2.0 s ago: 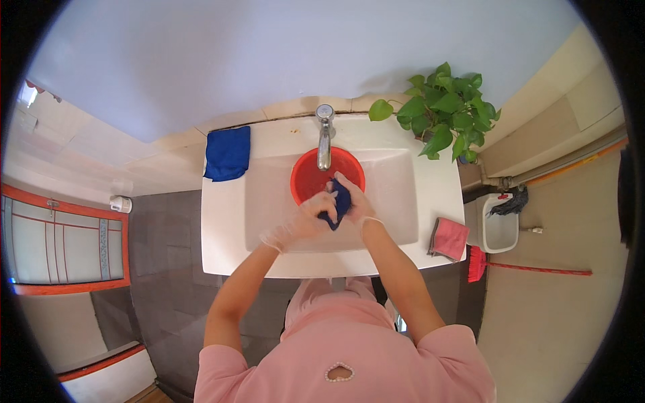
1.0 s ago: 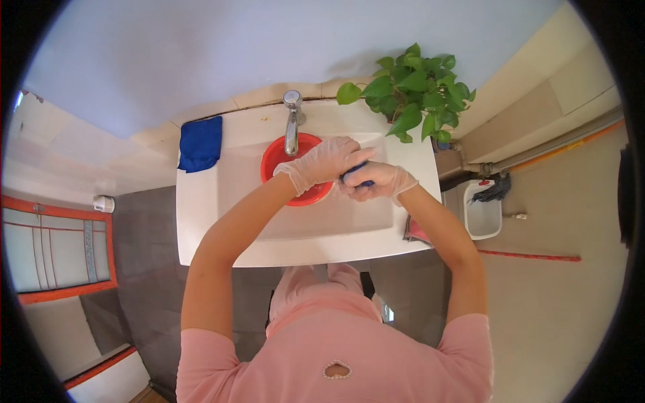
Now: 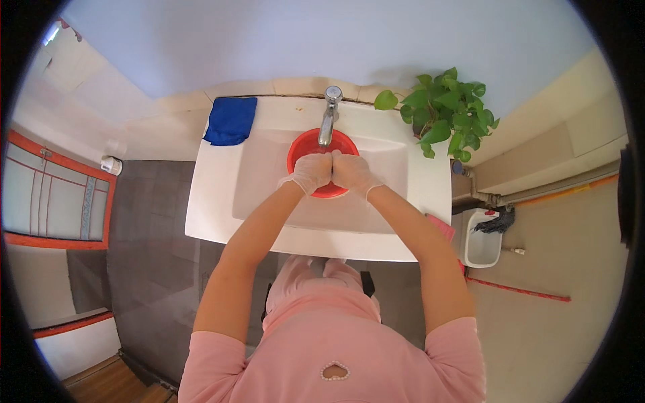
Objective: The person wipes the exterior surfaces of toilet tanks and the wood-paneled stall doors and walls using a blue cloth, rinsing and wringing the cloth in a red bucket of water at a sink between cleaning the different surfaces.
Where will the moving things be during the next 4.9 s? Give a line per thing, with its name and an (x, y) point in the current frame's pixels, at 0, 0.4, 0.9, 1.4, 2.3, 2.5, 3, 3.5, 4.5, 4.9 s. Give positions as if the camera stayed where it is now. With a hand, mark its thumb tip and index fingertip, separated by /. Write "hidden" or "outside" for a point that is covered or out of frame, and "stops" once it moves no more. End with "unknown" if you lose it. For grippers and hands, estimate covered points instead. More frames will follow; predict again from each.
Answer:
blue cleaning cloth: (332, 167) (327, 175) (329, 165) (289, 188) outside outside outside outside hidden hidden
left hand: (326, 168)/(325, 168) (323, 174)/(323, 173) (326, 167)/(327, 153) (285, 192)/(274, 185) outside outside outside outside unknown
right hand: (332, 168)/(336, 162) (331, 175)/(334, 169) (330, 177)/(334, 164) (290, 212)/(286, 182) outside outside outside outside outside outside

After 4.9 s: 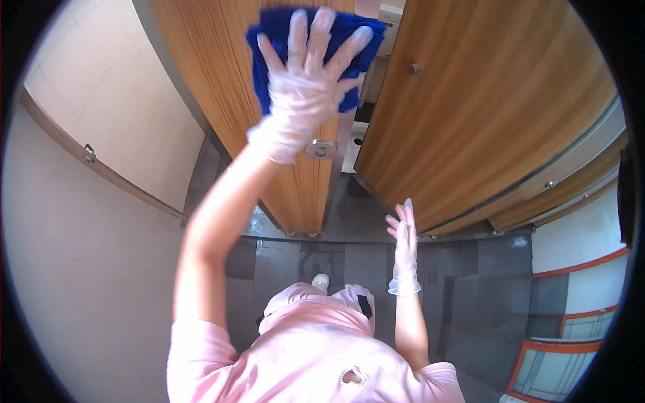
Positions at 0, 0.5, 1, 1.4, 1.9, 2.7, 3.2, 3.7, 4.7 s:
blue cleaning cloth: (310, 58) (323, 163) (183, 126) (252, 140) (190, 102) (290, 199) (393, 165) (485, 180) hidden
wooden stall door with metal knob: (484, 116) (484, 116) (484, 116) (484, 116) (484, 116) (484, 116) (484, 116) (484, 116) (515, 57)
left hand: (355, 83)/(363, 38) (338, 173)/(343, 153) (210, 126)/(194, 106) (267, 153)/(271, 134) (208, 117)/(210, 97) (284, 183)/(285, 172) (373, 156)/(391, 148) (478, 157)/(472, 132) (413, 67)/(407, 62)
right hand: (406, 222)/(408, 203) (382, 219)/(389, 199) (426, 237)/(430, 224) unknown

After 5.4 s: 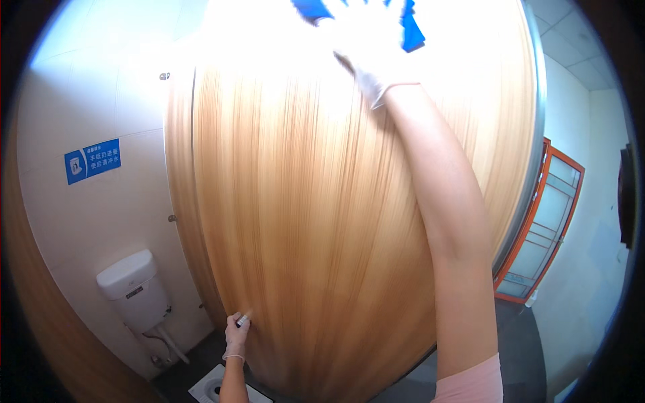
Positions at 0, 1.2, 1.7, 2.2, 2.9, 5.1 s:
blue cleaning cloth: (363, 18) (233, 58) (266, 61) (281, 175) (241, 135) hidden
wooden stall door with metal knob: (343, 201) (355, 187) (351, 202) (340, 253) (323, 313) (323, 313)
left hand: (240, 323)/(231, 318) (252, 308)/(247, 302) (243, 307)/(236, 298) (245, 306)/(240, 297) outside (189, 377)/(189, 377)
right hand: (315, 25)/outside (214, 73)/(219, 58) (245, 83)/(252, 72) (272, 195)/(261, 172) (231, 151)/(225, 131) (433, 222)/(444, 190)

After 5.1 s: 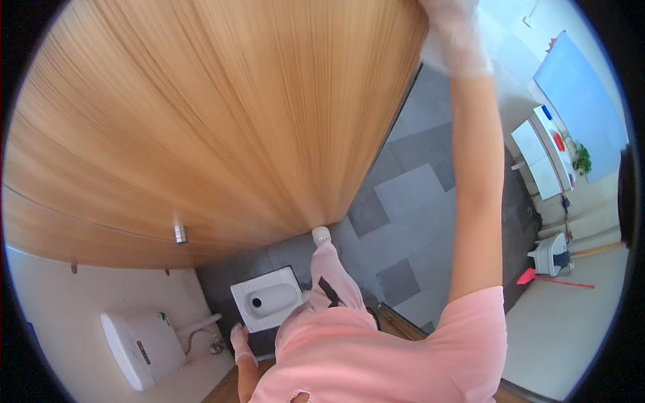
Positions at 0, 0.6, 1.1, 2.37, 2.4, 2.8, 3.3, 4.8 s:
blue cleaning cloth: hidden (345, 207) (241, 112) (346, 201) (339, 204) (237, 233) (343, 210) (365, 195)
left hand: (244, 324)/(244, 324) (244, 364)/(247, 364) (251, 344)/(256, 343) (339, 378)/(341, 375) (335, 376)/(337, 372) (325, 373)/(330, 367) (340, 370)/(346, 366) (200, 337)/(200, 332)

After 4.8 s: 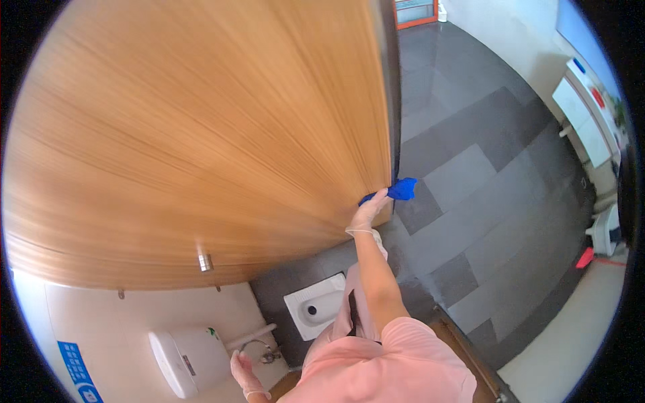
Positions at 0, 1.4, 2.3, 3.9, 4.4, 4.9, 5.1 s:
blue cleaning cloth: (393, 192) (144, 242) (160, 302) outside hidden hidden outside
left hand: (235, 354)/(237, 349) (257, 352)/(259, 342) (259, 397)/(257, 386) outside unknown
right hand: (386, 188)/(391, 188) (161, 242)/(139, 253) (162, 302)/(154, 297) (266, 277)/(280, 279) (258, 261)/(264, 266) (258, 279)/(266, 283) (261, 318)/(270, 321)

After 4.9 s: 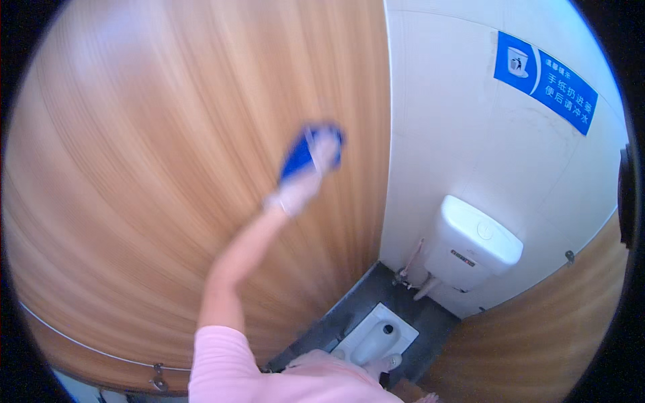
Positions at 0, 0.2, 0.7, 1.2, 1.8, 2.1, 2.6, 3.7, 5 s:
blue cleaning cloth: (312, 153) (316, 251) outside (396, 197) (511, 248) (476, 263) (464, 214) (457, 255) (415, 240)
left hand: (338, 141)/(339, 147) (337, 236)/(339, 241) outside (399, 193)/(402, 184) (515, 271)/(526, 263) (472, 270)/(484, 275) (462, 230)/(479, 222) (451, 268)/(462, 269) (411, 231)/(421, 235)
right hand: (429, 392)/(424, 385) (412, 367)/(405, 361) (439, 385)/(435, 378) outside outside outside outside outside outside

